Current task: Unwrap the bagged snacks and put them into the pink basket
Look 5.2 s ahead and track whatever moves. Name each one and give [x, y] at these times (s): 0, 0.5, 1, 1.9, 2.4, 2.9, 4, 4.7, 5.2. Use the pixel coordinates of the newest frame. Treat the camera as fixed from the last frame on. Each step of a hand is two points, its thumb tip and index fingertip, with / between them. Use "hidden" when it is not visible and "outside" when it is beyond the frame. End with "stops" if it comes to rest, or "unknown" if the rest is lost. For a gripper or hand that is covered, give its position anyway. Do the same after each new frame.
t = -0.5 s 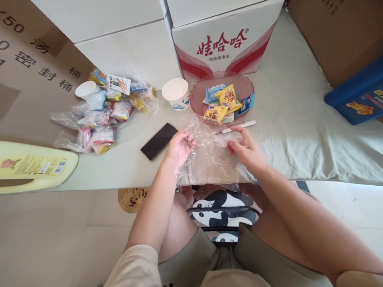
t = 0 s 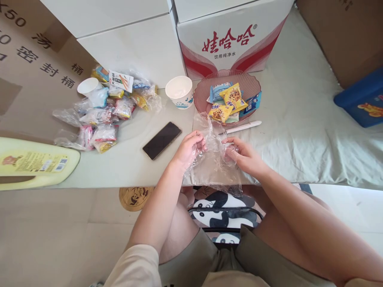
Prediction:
empty clear plastic wrap: [214, 155] [214, 155] [214, 155] [212, 151] [216, 150] [212, 152] [227, 183] [220, 159] [219, 156]
left hand: [204, 138]/[200, 140] [203, 137]/[198, 140] [204, 138]/[200, 141] [182, 129]/[176, 129] [190, 143]/[187, 133] [180, 138]/[174, 141] [212, 144]/[201, 145] [202, 129]/[212, 137] [211, 143]/[212, 141]
right hand: [223, 151]/[221, 145] [224, 152]/[222, 145] [224, 152]/[221, 147] [250, 130]/[257, 125] [246, 138]/[246, 126] [246, 145]/[247, 145] [222, 164]/[206, 167] [224, 163]/[220, 167] [220, 151]/[215, 155]

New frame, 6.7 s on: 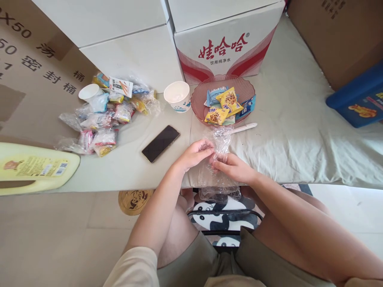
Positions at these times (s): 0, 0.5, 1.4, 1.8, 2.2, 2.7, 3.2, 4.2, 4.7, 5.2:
empty clear plastic wrap: [218, 163] [218, 164] [216, 155] [214, 167] [210, 154] [215, 154] [214, 157] [214, 159] stops
left hand: [215, 150]/[213, 149] [216, 152]/[214, 150] [211, 147]/[211, 145] [197, 140]/[195, 150] [202, 142]/[192, 139] [209, 146]/[204, 143] [207, 146]/[203, 144] [213, 149]/[209, 150] [215, 151]/[214, 151] [217, 153]/[215, 153]
right hand: [210, 163]/[213, 169] [210, 165]/[215, 173] [219, 149]/[217, 142] [238, 141]/[229, 154] [223, 152]/[228, 135] [223, 148]/[225, 151] [223, 147]/[224, 147] [220, 155]/[222, 155] [220, 160]/[218, 159] [221, 163]/[217, 161]

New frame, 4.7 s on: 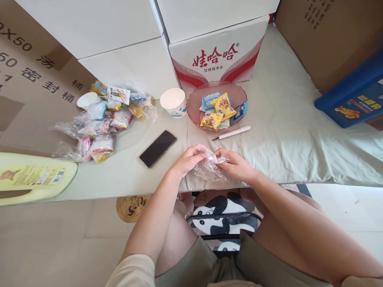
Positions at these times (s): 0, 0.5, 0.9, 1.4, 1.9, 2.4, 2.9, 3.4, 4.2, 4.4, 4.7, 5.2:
empty clear plastic wrap: [209, 164] [210, 165] [210, 166] [210, 165] [210, 165] [211, 154] [211, 154] [211, 155] [212, 157] [212, 158] stops
left hand: [211, 154]/[209, 154] [212, 157]/[211, 156] [212, 158]/[212, 157] [212, 158]/[212, 158] [211, 157]/[211, 157] [202, 147]/[201, 145] [205, 150]/[203, 144] [206, 151]/[203, 145] [208, 152]/[206, 149] [210, 154]/[207, 151] stops
right hand: [216, 164]/[214, 162] [217, 166]/[213, 164] [217, 166]/[213, 165] [217, 167]/[214, 166] [217, 166]/[213, 164] [220, 147]/[222, 150] [219, 150]/[220, 148] [219, 152]/[220, 148] [220, 149]/[224, 155] [220, 150]/[223, 156] stops

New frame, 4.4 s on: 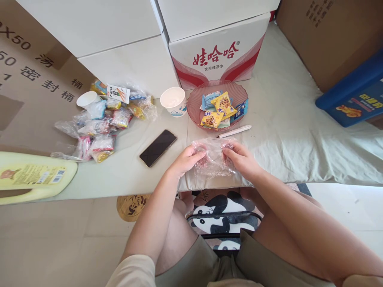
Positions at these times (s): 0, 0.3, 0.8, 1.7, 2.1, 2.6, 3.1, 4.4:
empty clear plastic wrap: [212, 157] [213, 157] [213, 160] [213, 160] [213, 161] [213, 160] [208, 153] [183, 132]
left hand: [210, 153]/[207, 150] [210, 153]/[207, 150] [211, 155]/[207, 153] [213, 157]/[212, 156] [215, 157]/[214, 158] [214, 155]/[211, 156] [200, 144]/[198, 142] [186, 132]/[179, 132]
right hand: [221, 149]/[224, 155] [221, 150]/[223, 156] [219, 152]/[222, 157] [219, 156]/[220, 160] [218, 159]/[217, 161] [218, 156]/[220, 161] [222, 147]/[220, 144] [224, 143]/[222, 143]

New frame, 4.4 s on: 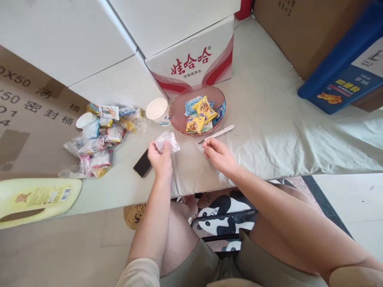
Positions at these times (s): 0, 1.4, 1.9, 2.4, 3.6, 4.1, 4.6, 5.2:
yellow snack in clear plastic wrap: [130, 124] [130, 124] [135, 124] hidden [201, 151] [195, 156] [197, 155] [200, 166]
left hand: [169, 143]/[163, 143] [111, 96]/[112, 99] [137, 130]/[131, 123] unknown
right hand: [205, 148]/[204, 149] [192, 157]/[187, 159] [189, 168]/[184, 171] [188, 167]/[184, 169] [199, 158]/[201, 145] [193, 160]/[200, 139] [195, 159]/[198, 141] [208, 157]/[202, 157]

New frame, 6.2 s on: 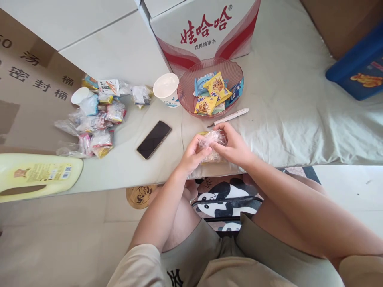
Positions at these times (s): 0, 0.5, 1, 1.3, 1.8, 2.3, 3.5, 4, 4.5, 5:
yellow snack in clear plastic wrap: [211, 144] [199, 139] [193, 138] [193, 137] [187, 131] [177, 128] [201, 148] stops
white-handled knife: [230, 117] [230, 117] [230, 117] [228, 117] [216, 137] [218, 136] [233, 127] stops
left hand: [208, 147]/[207, 144] [196, 136]/[190, 134] [186, 132]/[185, 135] [191, 135]/[181, 129] [193, 137]/[181, 132] [178, 131]/[170, 128] [174, 136]/[173, 142] [171, 129]/[173, 138] [178, 129]/[178, 140] [178, 131]/[176, 139]
right hand: [210, 142]/[213, 131] [218, 142]/[212, 140] [220, 135]/[214, 125] [220, 133]/[218, 121] [213, 137]/[212, 137] [219, 137]/[220, 142] [224, 135]/[218, 125] [210, 146]/[204, 145] [208, 151]/[200, 153] [212, 147]/[201, 141]

